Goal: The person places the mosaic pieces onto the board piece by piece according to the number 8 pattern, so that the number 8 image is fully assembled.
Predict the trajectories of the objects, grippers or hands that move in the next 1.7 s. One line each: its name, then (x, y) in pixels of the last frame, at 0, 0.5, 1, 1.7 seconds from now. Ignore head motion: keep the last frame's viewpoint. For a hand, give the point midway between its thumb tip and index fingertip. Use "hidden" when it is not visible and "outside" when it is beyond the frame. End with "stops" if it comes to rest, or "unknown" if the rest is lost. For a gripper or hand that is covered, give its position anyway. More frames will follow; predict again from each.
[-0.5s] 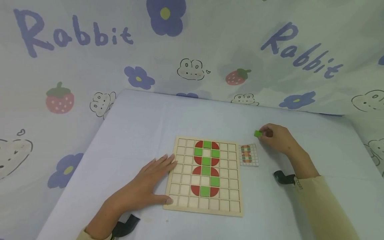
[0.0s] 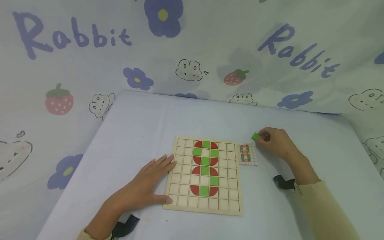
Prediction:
green square mosaic tile: (256, 137) (228, 153) (197, 177) (195, 180)
right hand: (253, 139) (224, 157) (193, 180) (192, 181)

